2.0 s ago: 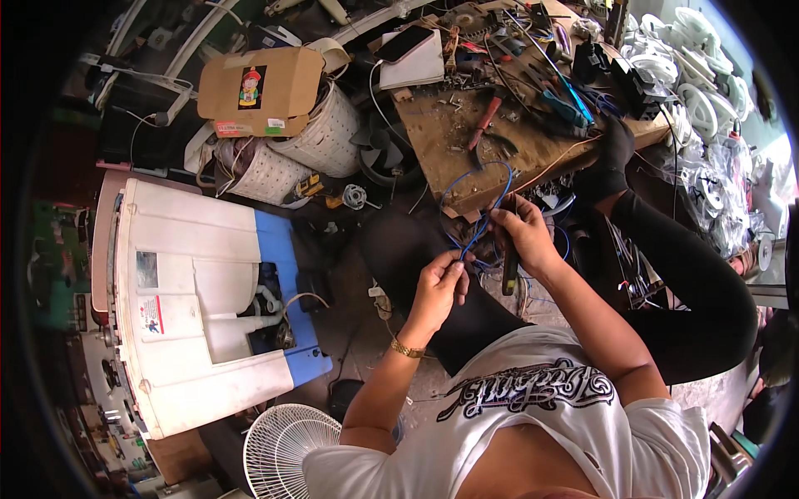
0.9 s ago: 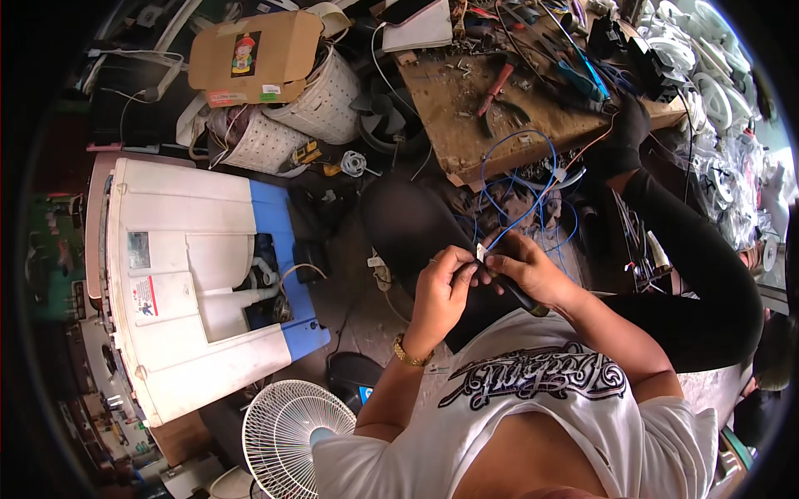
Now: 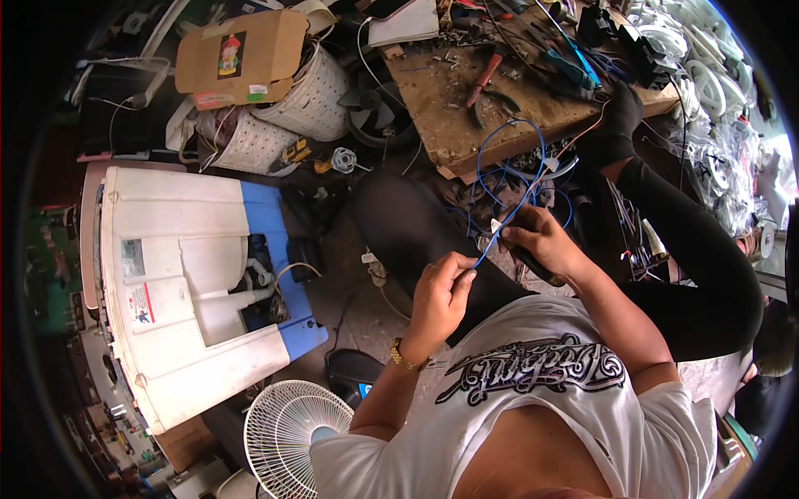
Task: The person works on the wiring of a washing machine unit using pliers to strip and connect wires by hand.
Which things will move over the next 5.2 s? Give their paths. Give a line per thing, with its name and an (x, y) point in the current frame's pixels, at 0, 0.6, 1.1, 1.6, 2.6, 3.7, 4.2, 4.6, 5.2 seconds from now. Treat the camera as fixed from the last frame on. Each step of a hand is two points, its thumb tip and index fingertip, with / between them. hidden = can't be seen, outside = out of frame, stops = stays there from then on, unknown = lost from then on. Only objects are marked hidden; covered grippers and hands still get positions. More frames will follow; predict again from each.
blue insulated wire: (527, 193) (521, 204) (506, 200) (521, 196) (526, 211) (458, 151) (427, 214) (457, 222) (411, 259)
black and yellow utility knife: (527, 256) (569, 205) (555, 239) (544, 246) (556, 237) (587, 206) (567, 189) (518, 203) (614, 268)
bare copper wire: (582, 132) (584, 130) (564, 119) (570, 139) (586, 136) (602, 118) (544, 149) (570, 117) (513, 283)
left hand: (472, 275)/(470, 270) (466, 281)/(465, 277) (501, 260)/(505, 254) (485, 272)/(488, 263) (516, 249)/(519, 240) (437, 204)/(452, 213) (398, 194)/(407, 168) (494, 213)/(500, 173) (467, 253)/(481, 254)
right hand: (503, 235)/(500, 235) (555, 165)/(549, 165) (535, 212)/(527, 200) (520, 224)/(514, 219) (540, 185)/(531, 192) (605, 134)/(601, 153) (578, 112)/(581, 124) (537, 132)/(536, 145) (567, 261)/(568, 204)

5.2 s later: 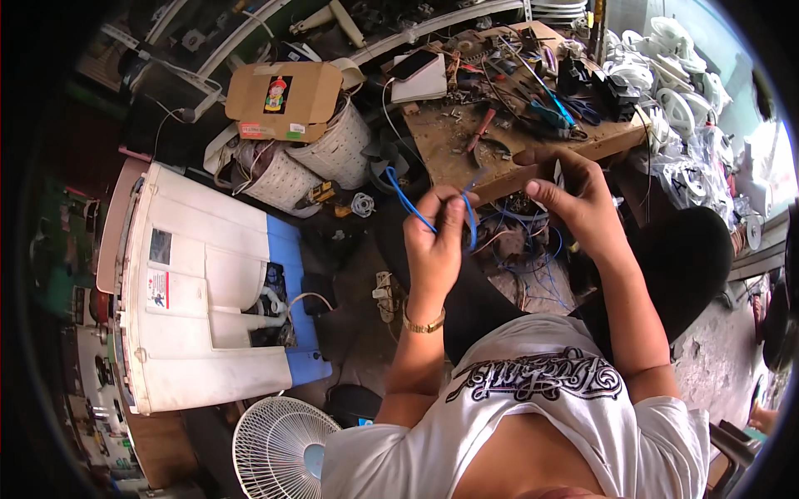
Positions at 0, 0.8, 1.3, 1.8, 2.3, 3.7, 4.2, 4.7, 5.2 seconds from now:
blue insulated wire: (422, 218) (443, 231) (500, 188) (513, 178) (494, 181) (489, 139) stops
black and yellow utility knife: (562, 200) (531, 216) (537, 219) (536, 208) (526, 210) (562, 90) stops
bare copper wire: (497, 237) hidden hidden hidden hidden (497, 255) (528, 212) (533, 155) (512, 185)
left hand: (459, 197)/(470, 206) (489, 221)/(488, 221) (513, 212)/(510, 210) (520, 208)/(517, 207) (508, 217)/(509, 221) (458, 216)/(473, 216) (509, 210)/(507, 208) (508, 175)/(521, 166) (469, 161)/(486, 159)
right hand: (523, 190)/(522, 165) (530, 180)/(516, 176) (528, 209)/(523, 191) (532, 195)/(525, 187) (521, 205)/(513, 190) (587, 93)/(590, 85) (550, 190)/(542, 186) (542, 149)/(543, 143) (533, 200)/(524, 186)

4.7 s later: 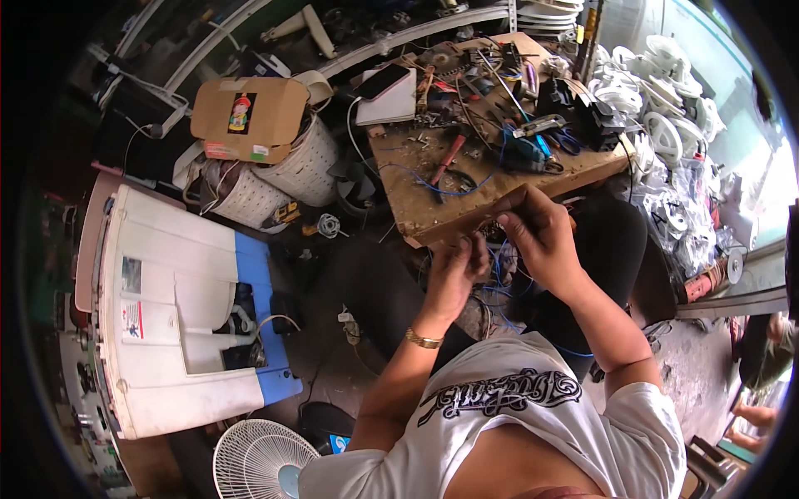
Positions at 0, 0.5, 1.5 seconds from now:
bare copper wire: (489, 225) (466, 248) (476, 233)
left hand: (460, 245)/(477, 230) (422, 220)/(440, 220) (464, 272)/(461, 255)
right hand: (499, 223)/(501, 215) (489, 263)/(479, 250) (499, 216)/(502, 201)

